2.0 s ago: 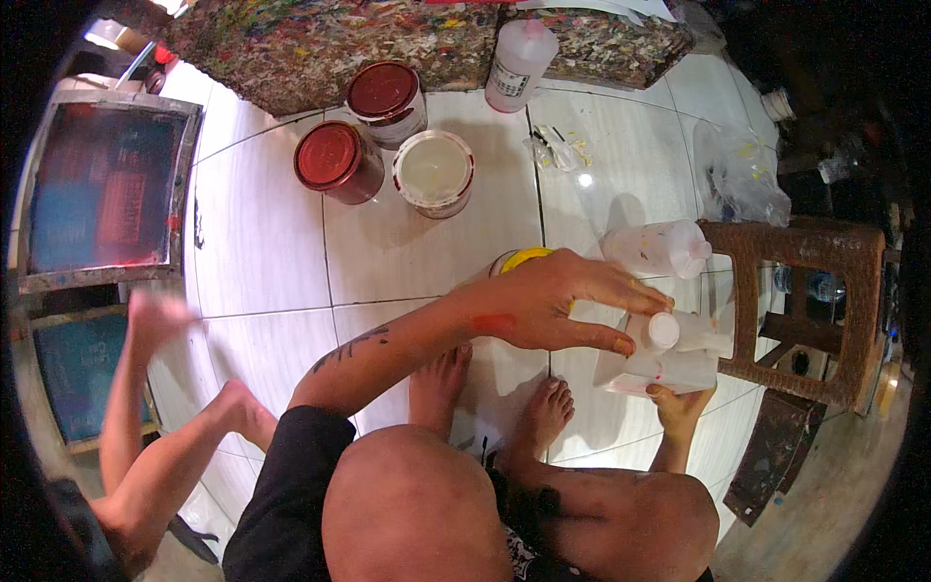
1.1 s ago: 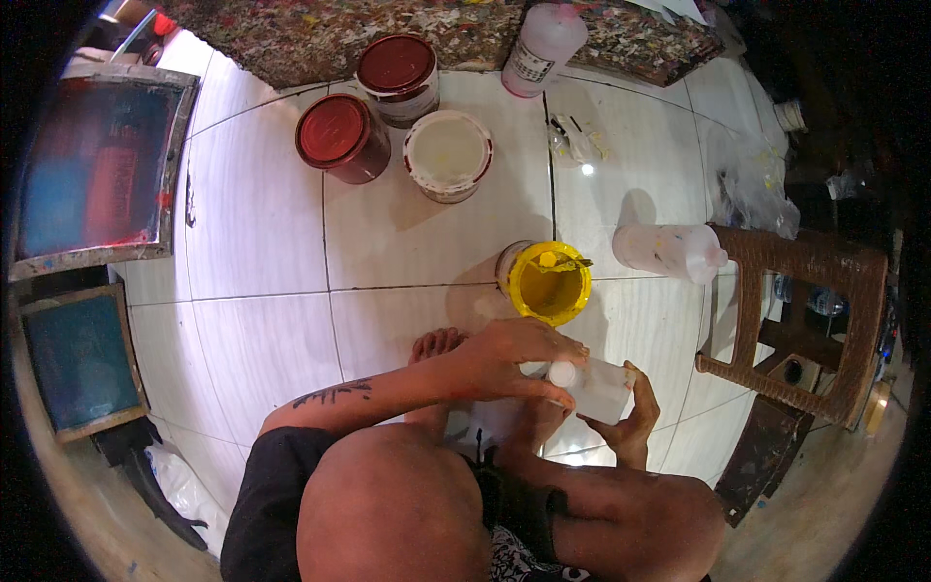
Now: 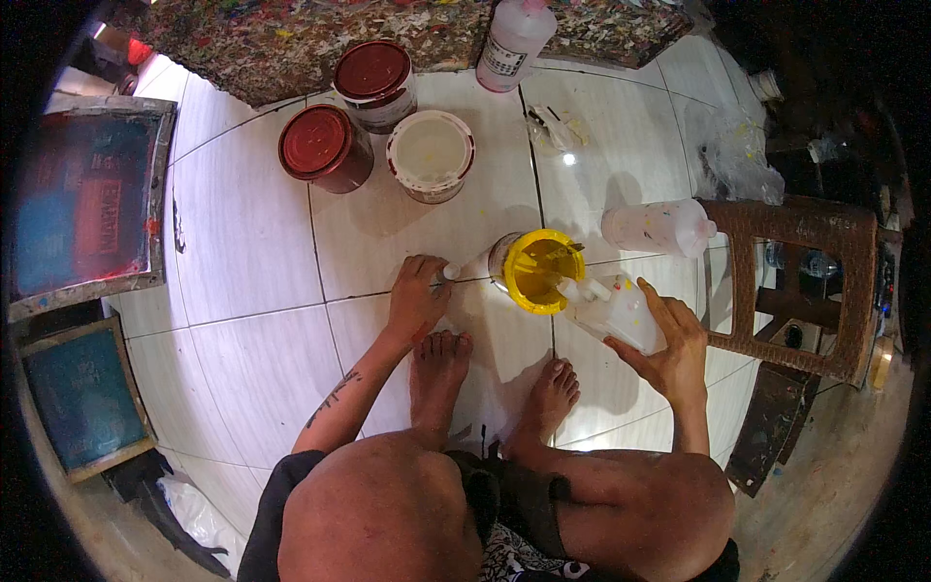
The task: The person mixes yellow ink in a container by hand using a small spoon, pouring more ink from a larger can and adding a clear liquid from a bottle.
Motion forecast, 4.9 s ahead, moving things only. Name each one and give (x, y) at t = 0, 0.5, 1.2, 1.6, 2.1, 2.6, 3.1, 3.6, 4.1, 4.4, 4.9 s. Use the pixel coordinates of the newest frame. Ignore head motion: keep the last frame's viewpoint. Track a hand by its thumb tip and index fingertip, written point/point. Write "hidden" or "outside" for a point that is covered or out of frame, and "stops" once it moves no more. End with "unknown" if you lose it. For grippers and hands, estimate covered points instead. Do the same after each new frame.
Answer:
white plastic jerrycan with red writing: (614, 313) (620, 311) (664, 305) stops
yellow ink can: (540, 271) (543, 270) (560, 273) (562, 270) (568, 266) (570, 271) (576, 269) (577, 271) (574, 266) (576, 268) (571, 262)
small ink-coated spoon: (556, 253) (556, 253) (556, 253) (552, 276) (552, 276) (550, 282) (542, 287) (543, 270) (551, 257) (536, 267) (545, 254)
left hand: (449, 287)/(445, 264) (523, 309)/(509, 228) (533, 287)/(528, 225) (538, 290)/(532, 222) (546, 289)/(531, 216) (545, 291)/(535, 224) (545, 286)/(535, 224) (545, 287)/(534, 221) (545, 284)/(528, 217) stops
right hand: (616, 343)/(644, 280) (618, 338)/(648, 296) (597, 285)/(611, 253) (572, 300)/(573, 285) (565, 297)/(564, 278) (568, 308)/(560, 291) (560, 310)/(557, 290) (561, 301)/(557, 282) (569, 295)/(564, 276) (560, 299)/(554, 281) (563, 293)/(556, 273)

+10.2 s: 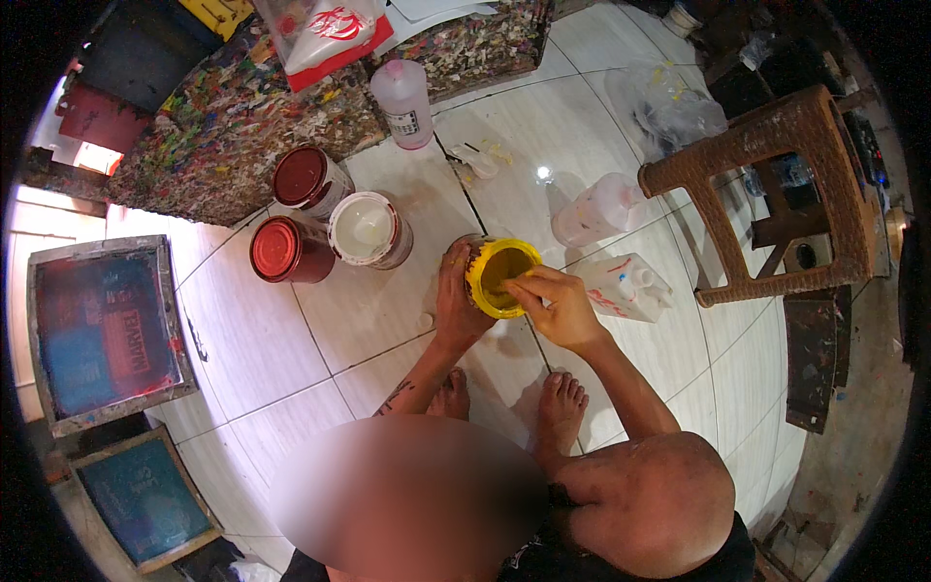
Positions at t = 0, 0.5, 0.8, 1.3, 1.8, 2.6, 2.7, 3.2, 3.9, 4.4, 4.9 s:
small ink-coated spoon: (502, 285) (507, 287) (510, 284) (517, 270) (512, 274) (515, 280) (525, 267) stops
right hand: (521, 294)/(514, 285) (526, 290)/(520, 282) (527, 287)/(521, 278) (530, 282)/(528, 277) (525, 284)/(519, 276) (531, 283)/(527, 276) stops

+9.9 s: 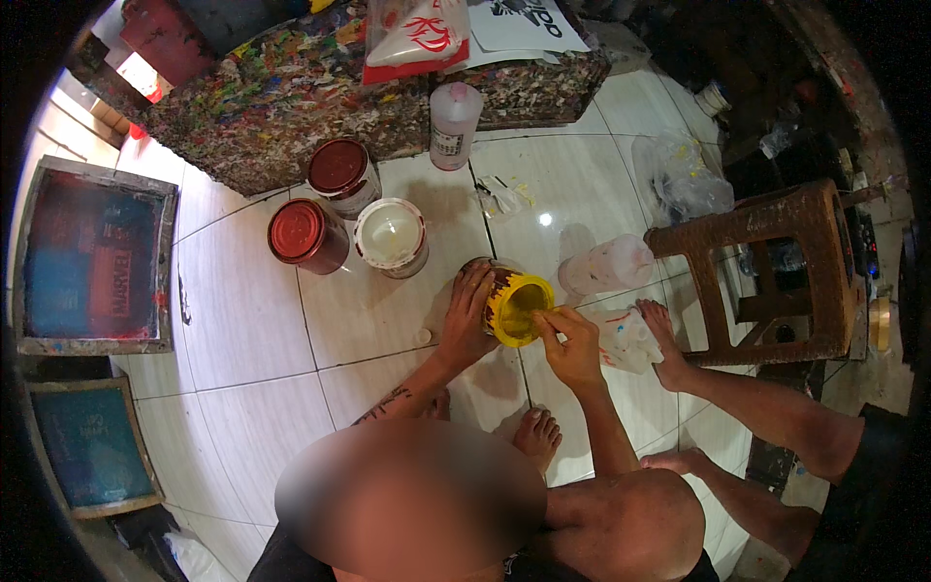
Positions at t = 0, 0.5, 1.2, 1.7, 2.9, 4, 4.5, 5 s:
right hand: (547, 315)/(545, 308) (547, 315)/(543, 310) (548, 314)/(545, 306) (539, 318)/(535, 310) (581, 316)/(570, 313) (563, 322)/(562, 307) (539, 334)/(537, 318) (546, 328)/(545, 318)

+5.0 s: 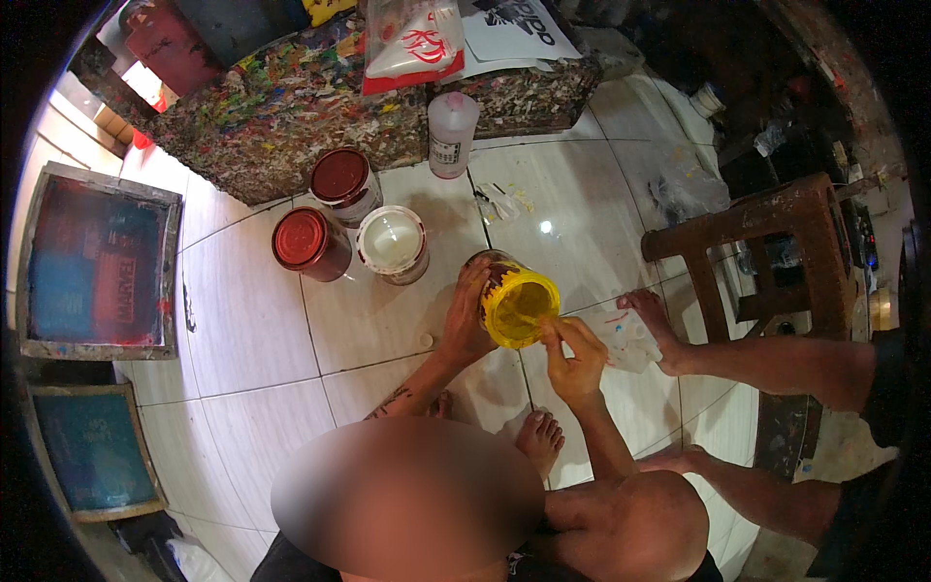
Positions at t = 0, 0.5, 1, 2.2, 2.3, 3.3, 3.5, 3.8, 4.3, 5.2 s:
white plastic jerrycan with red writing: (628, 338) (628, 338) (628, 338) (628, 338) (628, 338) (628, 338) (628, 338) (628, 338) (618, 340) (573, 354)
yellow ink can: (516, 303) (517, 299) (504, 284) (514, 295) (513, 295) (516, 299) (517, 299) (509, 297) (516, 301) (528, 301)
small ink-coated spoon: (535, 319) (531, 311) (531, 300) (527, 306) (526, 307) (532, 315) (531, 313) stops
left hand: (520, 322)/(491, 269) (511, 314)/(492, 268) (519, 313)/(474, 255) (523, 314)/(482, 259) (524, 315)/(482, 260) (522, 322)/(486, 265) (522, 322)/(487, 263) (516, 318)/(480, 262) (521, 324)/(489, 268) (528, 326)/(499, 272)
right hand: (548, 328)/(547, 319) (550, 328)/(545, 321) (577, 321)/(568, 314) (547, 321)/(541, 307) (545, 323)/(539, 309) (541, 324)/(539, 313) (541, 322)/(540, 314) (571, 357)/(616, 314) (609, 360)/(639, 313) (562, 348)/(577, 284)

